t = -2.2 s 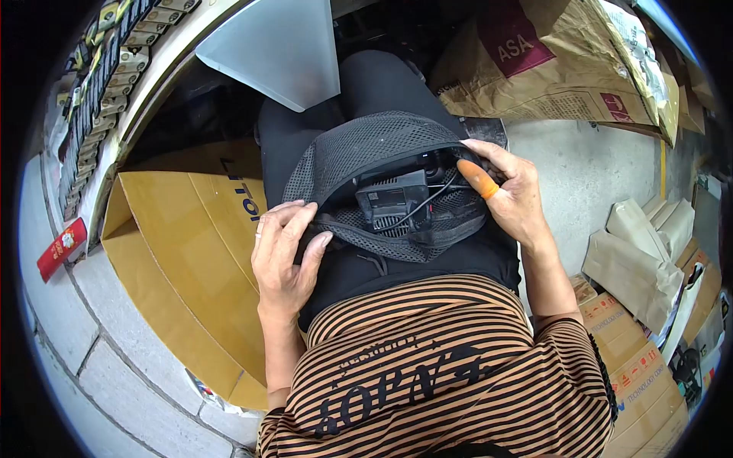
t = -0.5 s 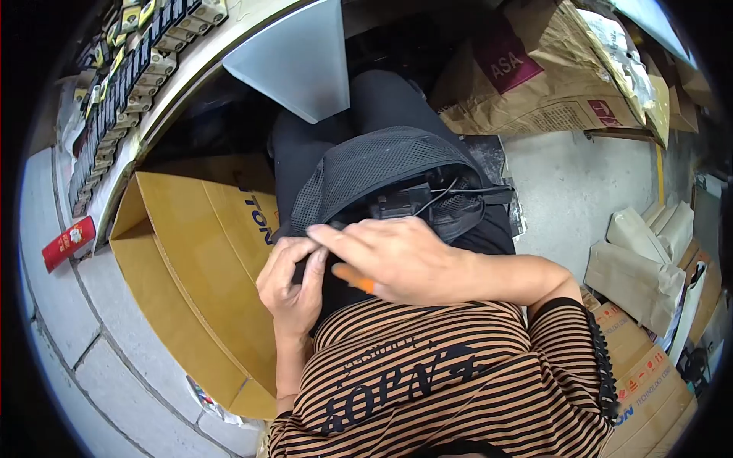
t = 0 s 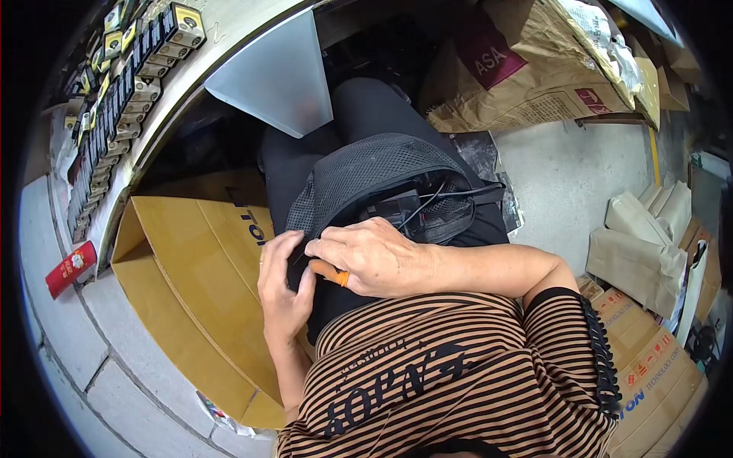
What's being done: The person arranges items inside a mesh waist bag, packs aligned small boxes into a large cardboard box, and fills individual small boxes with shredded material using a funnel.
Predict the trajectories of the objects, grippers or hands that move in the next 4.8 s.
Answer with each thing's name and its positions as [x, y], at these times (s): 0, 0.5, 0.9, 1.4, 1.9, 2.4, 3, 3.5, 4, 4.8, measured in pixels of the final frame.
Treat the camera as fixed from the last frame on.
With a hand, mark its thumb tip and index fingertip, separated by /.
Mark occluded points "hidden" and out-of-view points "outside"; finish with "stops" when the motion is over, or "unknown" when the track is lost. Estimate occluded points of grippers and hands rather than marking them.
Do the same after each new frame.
black mesh waist bag: [384, 189] [376, 193] [383, 196] [372, 189] [376, 183] [419, 113] [465, 132] [620, 36] outside outside
left hand: [308, 261]/[303, 242] [305, 254]/[303, 245] [307, 248]/[300, 241] [315, 238]/[306, 235] [312, 222]/[311, 227] [411, 7]/[415, 25] [401, 30]/[401, 29] [284, 183]/[293, 175] [289, 211]/[295, 202] [340, 211]/[342, 200]
right hand: [334, 264]/[326, 251] [400, 229]/[374, 210] [487, 167]/[483, 142] [441, 195]/[452, 180] [426, 218]/[415, 141] [461, 127]/[418, 113] [476, 153]/[428, 132] [628, 74]/[611, 37] [576, 1]/[583, 10] [595, 10]/[619, 15]

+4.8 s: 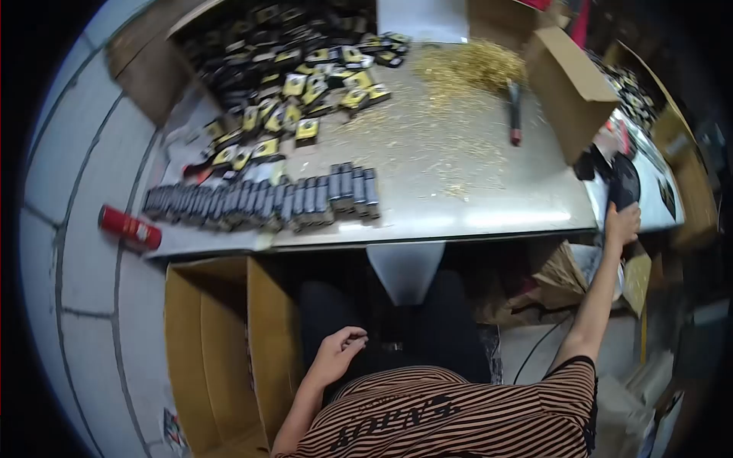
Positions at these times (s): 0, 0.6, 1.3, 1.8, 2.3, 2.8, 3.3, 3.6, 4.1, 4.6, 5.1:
small black and yellow box: [306, 131] [306, 131] [300, 127] [303, 138] [356, 322] [401, 331] [395, 318] [399, 321] [381, 311] [382, 311] [399, 323]
bunch of thin gold pins: hidden hidden hidden [430, 200] [418, 195] [402, 300] hidden hidden hidden hidden hidden
left hand: [360, 343]/[364, 336] [308, 263]/[313, 255] [294, 138]/[293, 131] [302, 130]/[295, 116] [362, 330]/[359, 307] [392, 350]/[407, 322] [391, 321]/[397, 306] [394, 328]/[398, 310] [379, 325]/[380, 304] [368, 303]/[365, 277] [387, 316]/[370, 269]
right hand: [615, 204]/[634, 204] [460, 183]/[462, 165] [407, 205]/[404, 180] [428, 184]/[428, 166] [427, 192]/[426, 170] [417, 283]/[414, 262] [438, 264]/[441, 248] [416, 266]/[414, 257] [410, 303]/[406, 298] [379, 280]/[363, 273] [396, 303]/[394, 297]

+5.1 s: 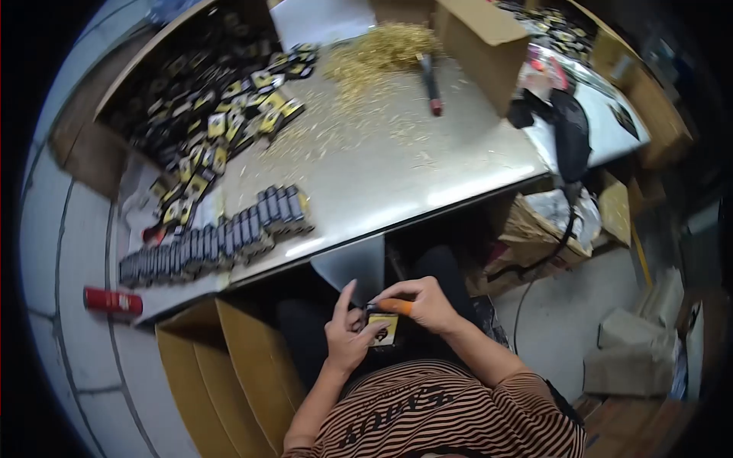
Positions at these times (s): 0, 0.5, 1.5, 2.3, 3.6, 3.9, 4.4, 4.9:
small black and yellow box: [383, 329] [380, 289] [373, 184] stops
small black and yellow box: [271, 123] [271, 123] [350, 156] [439, 310] [413, 313] [432, 315] [420, 321] [429, 312]
left hand: [377, 322]/[346, 282] [377, 199]/[364, 199] [326, 151]/[330, 142] [430, 314]/[428, 297] [410, 319]/[404, 299] [420, 322]/[413, 297] [418, 317]/[383, 283] [424, 304]/[401, 274]
right hand: [380, 308]/[376, 303] [456, 191]/[448, 184] [406, 179]/[411, 153] [418, 252]/[411, 226] [454, 280]/[444, 274] [429, 293]/[406, 269] [417, 304]/[412, 301] [430, 295]/[419, 290]

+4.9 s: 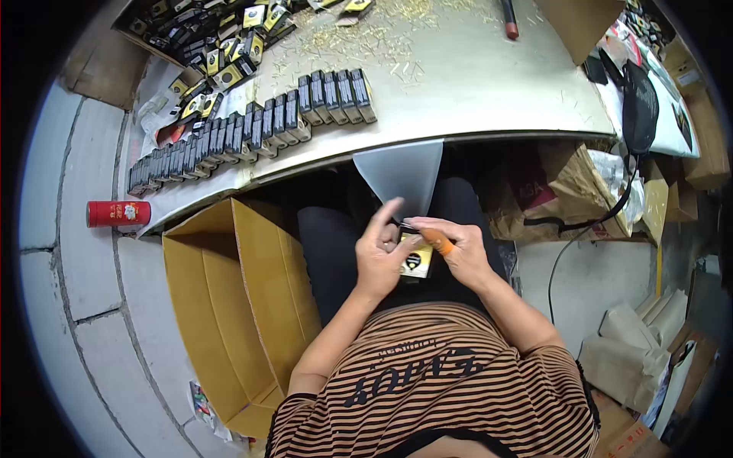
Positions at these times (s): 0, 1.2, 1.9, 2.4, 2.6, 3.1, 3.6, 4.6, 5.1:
small black and yellow box: [415, 254] [368, 90] stops
small black and yellow box: [230, 77] [229, 98] [346, 265] [351, 265] [355, 266] [349, 271] [403, 244] [423, 248] [419, 245]
bunch of thin gold pins: hidden hidden [412, 104] [412, 104] [412, 104] [412, 104] [415, 144] [418, 227] hidden
left hand: [416, 241]/[397, 203] [232, 85]/[248, 68] [340, 254]/[348, 242] [346, 259]/[348, 247] [350, 253]/[351, 240] [344, 258]/[345, 245] [397, 243]/[399, 231] [422, 258]/[422, 225] [413, 239]/[416, 226]
right hand: [423, 233]/[413, 226] [389, 99]/[386, 78] [510, 102]/[523, 95] [570, 90]/[574, 86] [571, 101]/[579, 96] [575, 97]/[581, 98] [393, 98]/[399, 78] [440, 230]/[429, 209] [429, 230]/[423, 222]

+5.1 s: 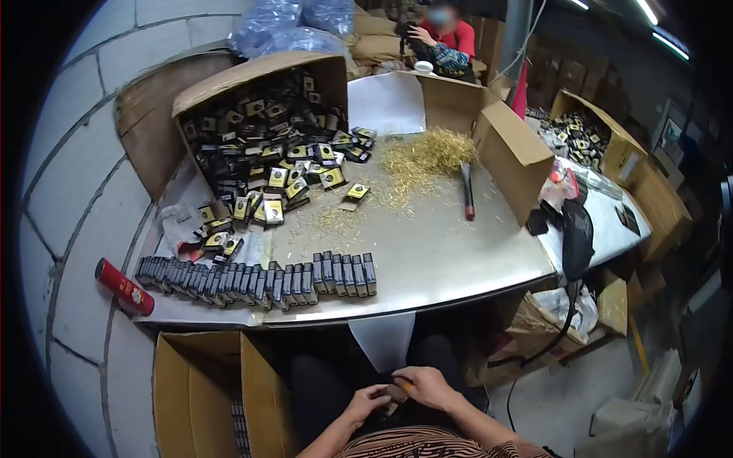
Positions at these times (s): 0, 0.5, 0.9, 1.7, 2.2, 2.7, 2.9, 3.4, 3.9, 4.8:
small black and yellow box: [393, 400] [387, 384] [372, 383] [392, 304] [335, 382] [388, 388] [382, 393] [351, 389] [342, 387] [364, 372]
left hand: [387, 396]/[390, 384] [385, 381]/[385, 364] [365, 379]/[362, 358] [326, 384]/[314, 358] [350, 389]/[333, 353] [394, 392]/[395, 385] [384, 383]/[385, 382] [346, 370]/[352, 374] [338, 370]/[343, 375] [357, 354]/[364, 355]
right hand: [403, 387]/[397, 380] [386, 376]/[383, 382] [375, 382]/[374, 387] [412, 297]/[410, 296] [345, 380]/[344, 377] [399, 380]/[394, 378] [410, 350]/[402, 359] [387, 386]/[396, 402] [381, 388]/[381, 408] [390, 386]/[392, 406]

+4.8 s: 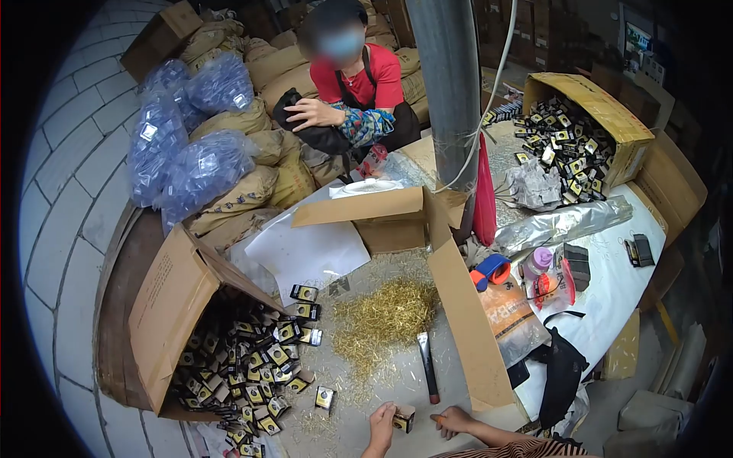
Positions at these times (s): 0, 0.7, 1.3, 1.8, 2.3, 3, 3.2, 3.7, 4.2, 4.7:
small black and yellow box: [403, 420] [408, 429] [417, 424] [417, 423] [424, 430] [414, 429] [418, 425] [414, 435] [411, 449] [443, 406]
left hand: [392, 408]/[399, 405] [393, 418]/[399, 411] [401, 421]/[402, 415] [417, 428]/[402, 415] [432, 432]/[417, 420] [421, 432]/[402, 420] [419, 429]/[400, 418] [414, 433]/[376, 412] [410, 443]/[384, 420] [413, 438]/[400, 422]
right hand: [432, 418]/[440, 431] [446, 401]/[453, 414] [436, 405]/[429, 409] [421, 399]/[408, 395] [424, 415]/[412, 408] [440, 354]/[425, 352] [417, 406]/[406, 410] [409, 421]/[403, 419] [416, 435]/[407, 432] [443, 394]/[438, 388]

